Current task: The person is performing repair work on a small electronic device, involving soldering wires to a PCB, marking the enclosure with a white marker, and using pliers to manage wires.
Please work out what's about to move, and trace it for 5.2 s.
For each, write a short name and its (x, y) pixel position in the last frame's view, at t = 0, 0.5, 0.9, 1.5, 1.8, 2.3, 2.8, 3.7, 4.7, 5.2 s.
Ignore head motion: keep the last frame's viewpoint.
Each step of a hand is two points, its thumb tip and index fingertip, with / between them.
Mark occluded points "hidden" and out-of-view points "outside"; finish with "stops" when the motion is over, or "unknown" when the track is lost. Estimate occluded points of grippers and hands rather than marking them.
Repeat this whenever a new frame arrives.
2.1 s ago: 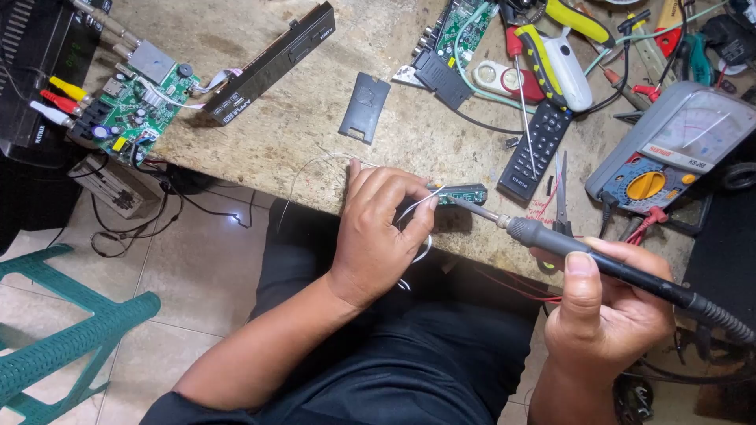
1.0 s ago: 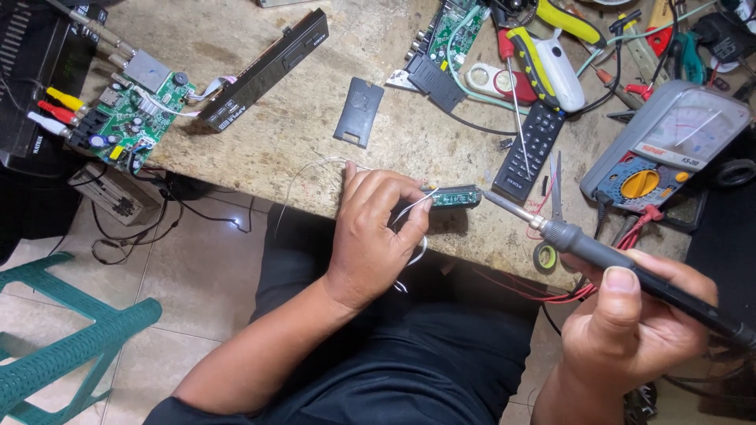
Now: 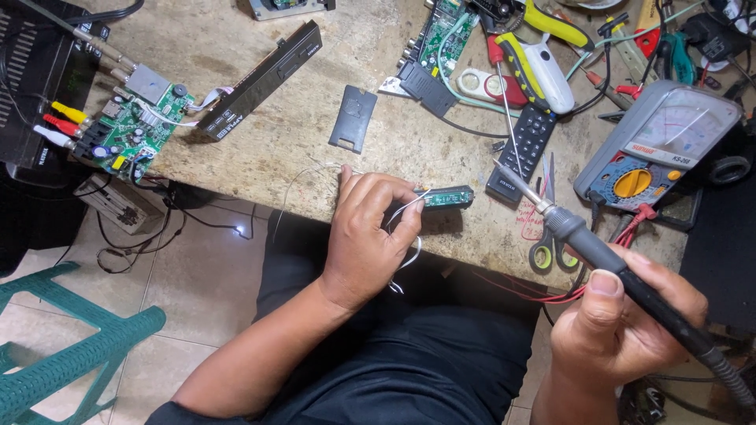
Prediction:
soldering iron: (602, 257) (596, 256) (591, 258) (564, 272) (562, 266) (552, 262) (548, 259) (546, 259) (569, 273) (554, 263)
right hand: (608, 279)/(641, 269) (603, 279)/(637, 269) (599, 282)/(633, 272) (573, 283)/(589, 273) (569, 275)/(585, 266) (561, 269)/(578, 262) (558, 269)/(576, 260) (561, 270)/(578, 261) (568, 273)/(579, 264) (559, 269)/(571, 256)

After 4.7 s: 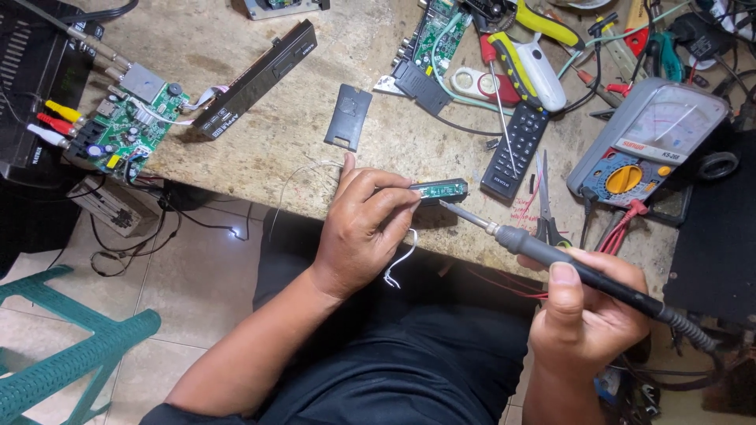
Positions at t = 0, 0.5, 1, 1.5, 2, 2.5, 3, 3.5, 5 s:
soldering iron: (561, 261) (552, 253) (549, 254) (569, 269) outside outside (736, 187) stops
left hand: (415, 203)/(417, 200) (415, 202)/(416, 202) (416, 204)/(415, 202) (415, 205)/(415, 203) (417, 209)/(421, 204) (419, 207)/(422, 205) (416, 209)/(414, 207) (416, 193)/(415, 190) (407, 220)/(414, 215)
right hand: (562, 265)/(572, 256) (552, 262)/(564, 249) (549, 261)/(562, 252) (576, 284)/(593, 268) outside outside (682, 228)/(710, 221) (458, 209)/(470, 174) (455, 210)/(466, 191)

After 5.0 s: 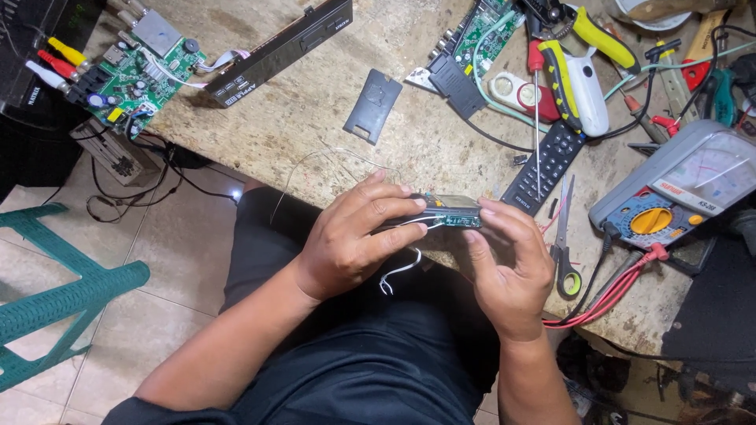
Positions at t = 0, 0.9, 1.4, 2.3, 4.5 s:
black remote with green circuit board and white wires: (435, 214) (455, 214) (450, 226) (452, 213) (446, 198)
left hand: (417, 236)/(425, 231) (432, 227)/(434, 223) (434, 230)/(432, 213) (433, 209)/(435, 205) (423, 194)/(432, 182)
right hand: (468, 229)/(484, 212) (511, 254)/(525, 230) (528, 338)/(538, 319) (621, 341)/(630, 316) outside

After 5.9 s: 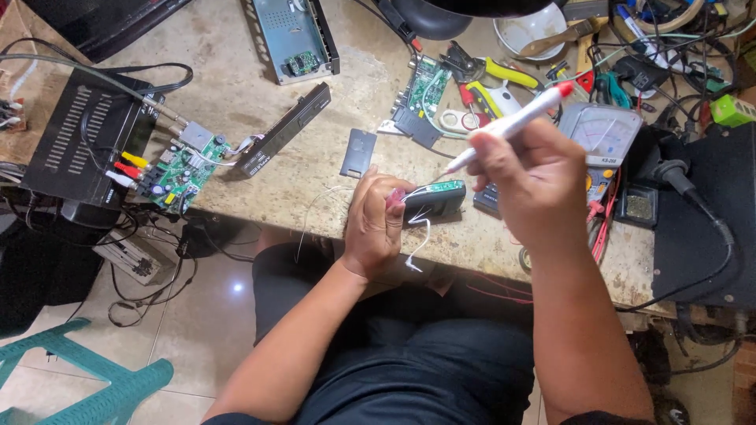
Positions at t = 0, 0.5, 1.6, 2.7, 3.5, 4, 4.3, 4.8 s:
white marker with red end: (506, 128) (494, 249) (456, 252) (456, 250) (455, 250) (475, 237) (468, 233) (475, 236)
translucent pink marker cap: (396, 198) (397, 211) (401, 220) (401, 220) (401, 220) (394, 204) (380, 179) (373, 182)
left hand: (405, 207)/(403, 201) (416, 201)/(401, 211) (427, 205)/(402, 217) (426, 205)/(402, 218) (425, 205)/(402, 218) (413, 200)/(398, 207) (394, 189)/(389, 191) (388, 198)/(384, 197)
right hand: (477, 140)/(477, 150) (493, 246)/(476, 235) (439, 239)/(447, 232) (438, 238)/(446, 230) (439, 239)/(447, 230) (456, 220)/(468, 207) (437, 218)/(458, 196) (442, 221)/(461, 198)

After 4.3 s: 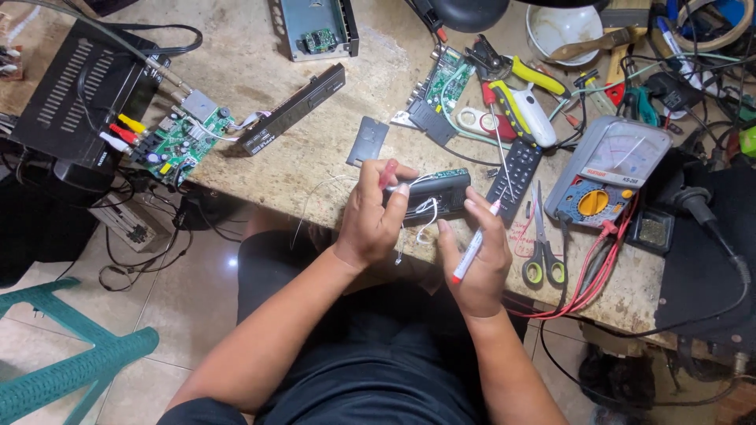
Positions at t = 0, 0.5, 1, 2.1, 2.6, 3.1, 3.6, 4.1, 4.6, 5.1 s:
black remote with green circuit board and white wires: (430, 196) (431, 204) (434, 205) (420, 220) stops
white marker with red end: (475, 243) (477, 244) (485, 249) (500, 287) (520, 320) (495, 321) (461, 319) (429, 322) (344, 156) (338, 148)
translucent pink marker cap: (387, 175) (377, 175) (376, 175) (367, 219) (393, 261) (417, 302) (415, 319) (386, 322) (324, 183) (327, 174)
left hand: (401, 186)/(395, 188) (393, 195)/(389, 194) (393, 195)/(388, 194) (390, 243)/(369, 236) (396, 272)/(391, 263) (419, 306)/(405, 294) (418, 328)/(390, 322) (388, 324)/(367, 323) (321, 192)/(312, 185) (330, 182)/(316, 163)
right hand: (443, 223)/(467, 202) (448, 226)/(471, 204) (453, 232)/(476, 211) (467, 263)/(476, 244) (501, 301)/(495, 282) (469, 300)/(454, 310) (442, 300)/(409, 271) (405, 307)/(378, 279) (433, 284)/(461, 249) (396, 271)/(445, 218)

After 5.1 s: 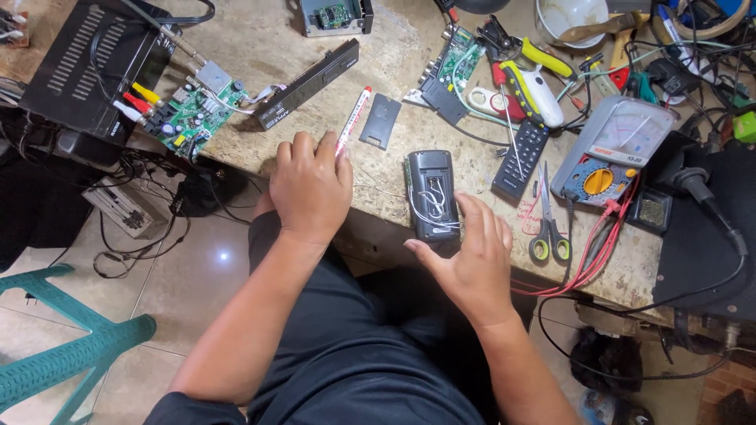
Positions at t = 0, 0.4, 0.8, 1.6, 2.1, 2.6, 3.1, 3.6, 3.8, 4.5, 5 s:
black remote with green circuit board and white wires: (432, 198) (434, 196) (437, 196) (456, 211) (453, 217) (440, 225) (433, 218) (441, 230) stops
left hand: (344, 156)/(330, 137) (411, 220)/(419, 182) (420, 213)/(419, 170) (434, 210)/(428, 166) (426, 238)/(440, 166) (425, 259)/(428, 171) (413, 248)/(422, 170) (431, 247)/(436, 180) (433, 245)/(435, 182) (440, 242)/(431, 180) (431, 234)/(427, 182)
right hand: (408, 244)/(458, 192) (410, 245)/(456, 194) (412, 243)/(458, 195) (472, 257)/(485, 226) (427, 278)/(466, 246) (416, 277)/(462, 247) (435, 273)/(455, 251) (462, 249)/(466, 240) (464, 248)/(466, 239) (442, 261)/(452, 247) (443, 258)/(447, 247)

